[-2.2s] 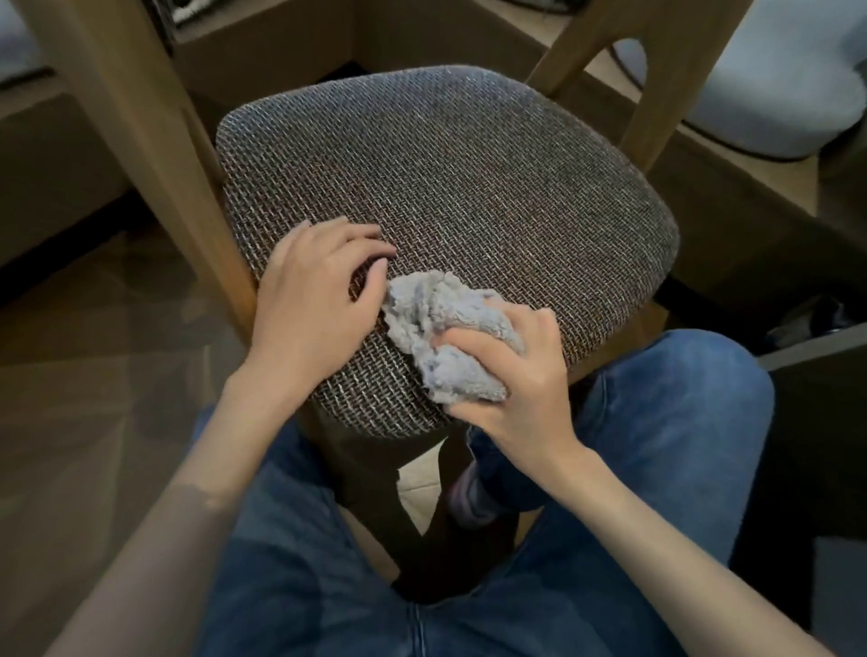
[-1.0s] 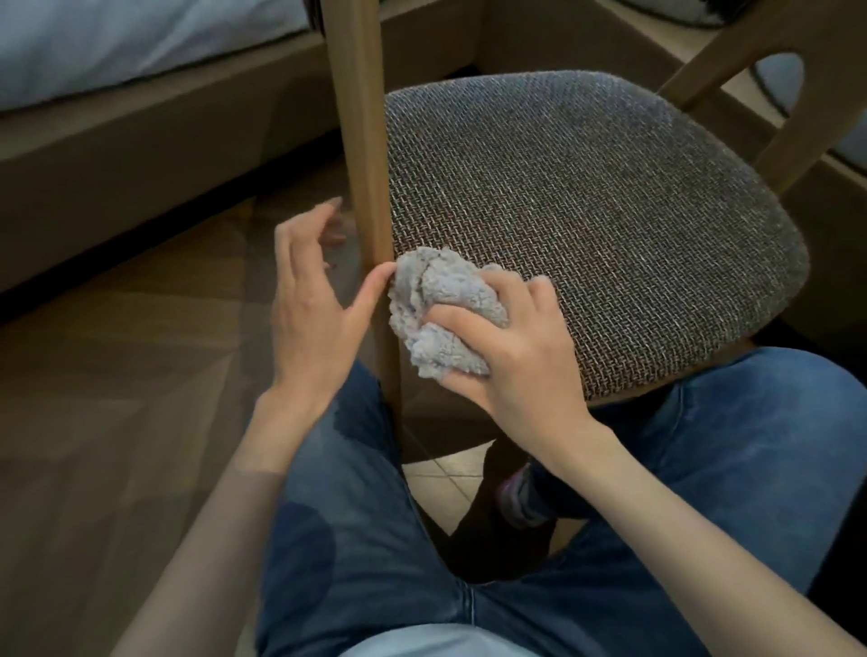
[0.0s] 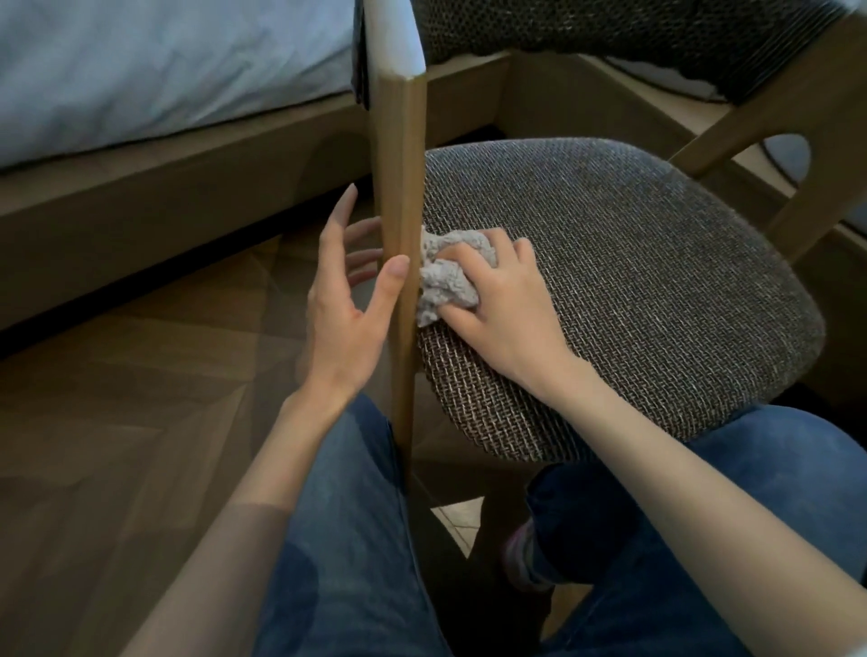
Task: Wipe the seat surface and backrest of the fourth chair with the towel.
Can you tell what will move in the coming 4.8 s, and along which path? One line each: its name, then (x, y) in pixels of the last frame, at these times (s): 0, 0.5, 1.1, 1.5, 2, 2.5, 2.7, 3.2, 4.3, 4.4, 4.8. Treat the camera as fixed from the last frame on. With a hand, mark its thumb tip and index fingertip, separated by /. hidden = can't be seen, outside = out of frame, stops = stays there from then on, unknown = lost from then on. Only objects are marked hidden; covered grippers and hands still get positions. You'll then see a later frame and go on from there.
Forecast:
gray fluffy towel: (451, 272) (433, 161) (482, 135) (468, 284) (514, 167) (586, 277) (592, 274) (525, 401) (517, 428) (517, 432) (676, 404)
left hand: (398, 255)/(349, 191) (409, 235)/(372, 185) (411, 226)/(372, 184) (412, 229)/(371, 191) (403, 225)/(364, 180) (405, 230)/(367, 184) (403, 234)/(364, 186) (405, 231)/(368, 185) (469, 331)/(514, 294) (483, 332)/(522, 295) (591, 340)/(617, 304)
right hand: (439, 296)/(444, 258) (409, 179)/(417, 143) (468, 149)/(480, 140) (460, 323)/(459, 291) (510, 183)/(527, 160) (575, 294)/(590, 277) (574, 288)/(592, 285) (502, 420)/(525, 393) (468, 437)/(495, 426) (477, 445)/(501, 430) (659, 414)/(678, 403)

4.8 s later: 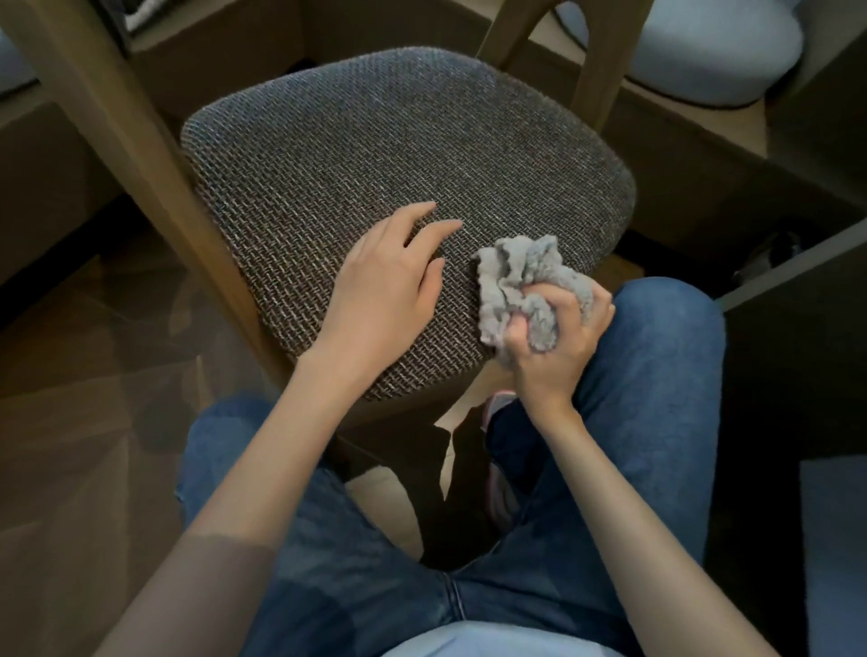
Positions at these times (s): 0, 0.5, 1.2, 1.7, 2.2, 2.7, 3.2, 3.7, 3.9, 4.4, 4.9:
gray fluffy towel: (528, 291) (548, 200) (430, 91) outside outside outside outside outside outside outside outside
left hand: (435, 258)/(448, 215) (456, 220)/(457, 189) (393, 122)/(387, 102) (360, 86)/(342, 78) (350, 69)/(325, 62) (332, 71)/(323, 56) (304, 49)/(296, 32) (310, 49)/(303, 29) (309, 48)/(301, 30) (288, 55)/(278, 35) (276, 54)/(263, 44)
right hand: (517, 305)/(530, 290) (530, 214)/(548, 200) (426, 89)/(432, 67) outside outside outside outside outside outside outside outside

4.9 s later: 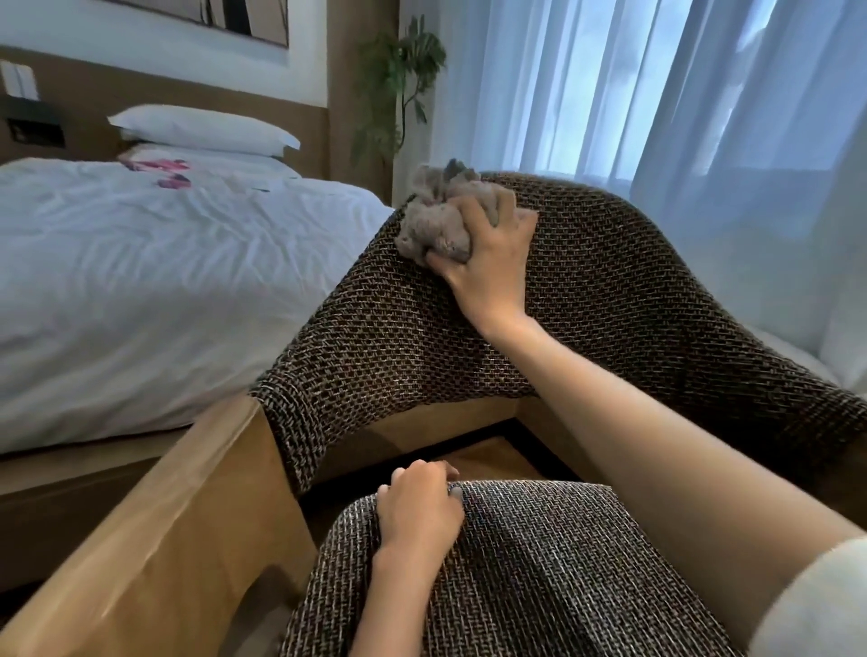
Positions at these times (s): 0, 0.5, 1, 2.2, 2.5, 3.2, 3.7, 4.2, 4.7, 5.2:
gray fluffy towel: (442, 217) (453, 272) (449, 390) (365, 419) (511, 264) (545, 333) (546, 384) (581, 360) (647, 346) (694, 381)
left hand: (459, 476)/(455, 458) (457, 482)/(453, 469) (453, 488)/(442, 477) (419, 579)/(404, 537) (483, 551)/(475, 518) (515, 513)/(515, 492) (516, 509)/(522, 485) (518, 508)/(522, 482) (520, 511)/(525, 486) (523, 513)/(525, 488)
right hand: (424, 247)/(449, 206) (439, 310)/(453, 257) (437, 418)/(444, 375) (353, 451)/(358, 399) (501, 295)/(515, 248) (542, 374)/(551, 329) (548, 423)/(556, 374) (579, 392)/(601, 353) (636, 381)/(664, 352) (685, 424)/(717, 390)

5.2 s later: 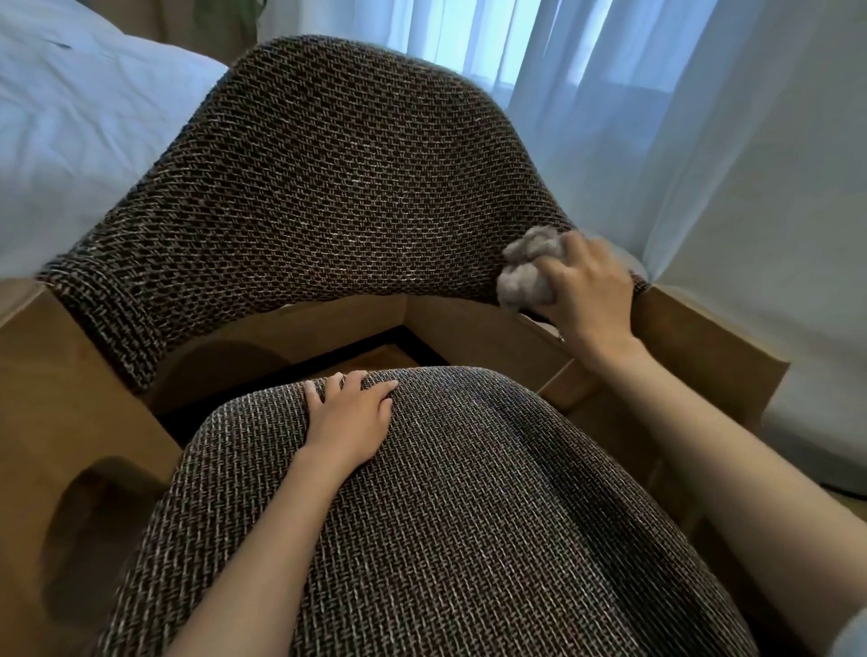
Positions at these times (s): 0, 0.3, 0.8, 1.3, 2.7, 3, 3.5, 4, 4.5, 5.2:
gray fluffy towel: (531, 270) (550, 288) (584, 331) (551, 382) (557, 402) (345, 349) (106, 261) (23, 638) (111, 281) (160, 271)
left hand: (390, 393)/(395, 374) (409, 403)/(409, 381) (481, 439)/(486, 410) (481, 440)/(488, 409) (451, 459)/(464, 405) (198, 472)/(245, 387) outside outside outside outside
right hand: (522, 307)/(547, 277) (543, 330)/(568, 291) (607, 356)/(601, 335) (567, 395)/(561, 389) (555, 393)/(559, 370) (316, 349)/(339, 317) (93, 274)/(132, 250) outside/(59, 587) (82, 302)/(139, 287) (144, 283)/(199, 265)

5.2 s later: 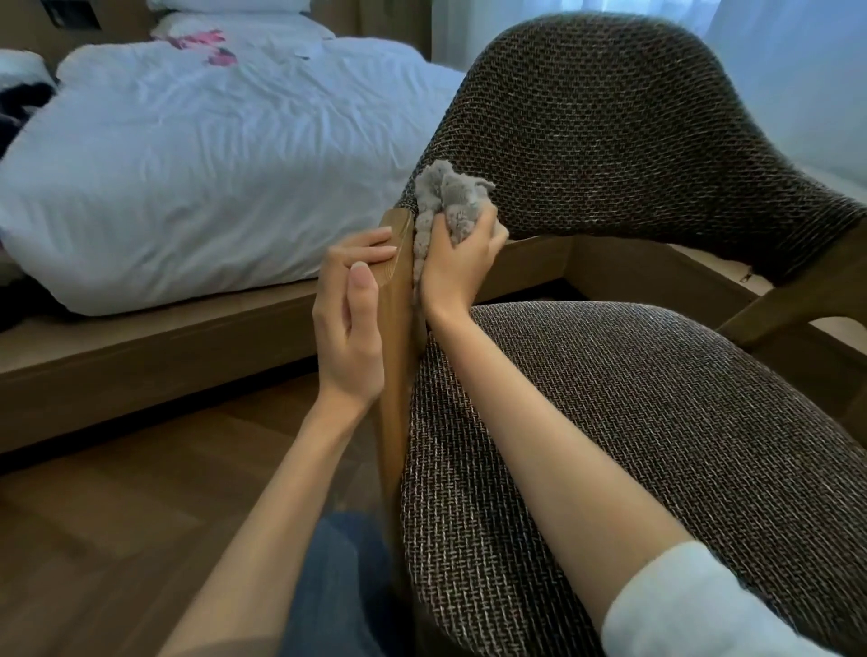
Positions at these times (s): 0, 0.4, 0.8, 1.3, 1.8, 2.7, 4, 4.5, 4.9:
gray fluffy towel: (447, 207) (437, 313) (514, 336) (693, 422) (682, 432) outside outside outside outside
left hand: (356, 259)/(390, 253) (355, 258)/(389, 251) (419, 298)/(439, 280) (604, 371)/(623, 346) (590, 393)/(593, 380) outside outside outside outside
right hand: (441, 214)/(465, 204) (434, 309)/(446, 305) (517, 334)/(517, 329) (702, 420)/(713, 410) (676, 419)/(697, 417) outside outside outside outside

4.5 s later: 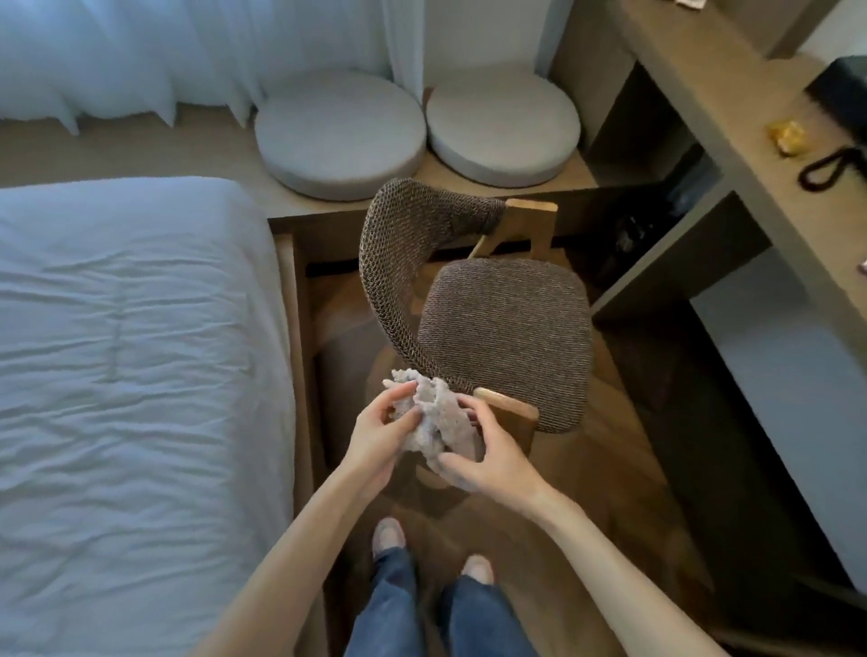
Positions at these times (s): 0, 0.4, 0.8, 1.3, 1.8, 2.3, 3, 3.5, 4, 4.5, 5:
gray fluffy towel: (439, 423) (491, 460) (556, 391) (518, 392) (556, 384) (530, 411) (480, 411) (461, 424) (452, 413) (436, 416) (481, 417)
left hand: (423, 406)/(422, 385) (439, 417)/(449, 405) (475, 419)/(479, 389) (487, 408)/(480, 380) (520, 403)/(514, 381) (460, 410)/(465, 393) (447, 414)/(452, 396) (454, 425)/(457, 411) (439, 407)/(440, 404) (428, 410)/(424, 408) (467, 417)/(467, 422)
right hand: (430, 457)/(442, 401) (502, 473)/(519, 439) (552, 414)/(570, 395) (524, 409)/(538, 393) (563, 401)/(577, 390) (503, 418)/(519, 399) (474, 418)/(473, 412) (462, 428)/(471, 425) (457, 418)/(469, 406) (440, 419)/(451, 407) (485, 425)/(487, 421)

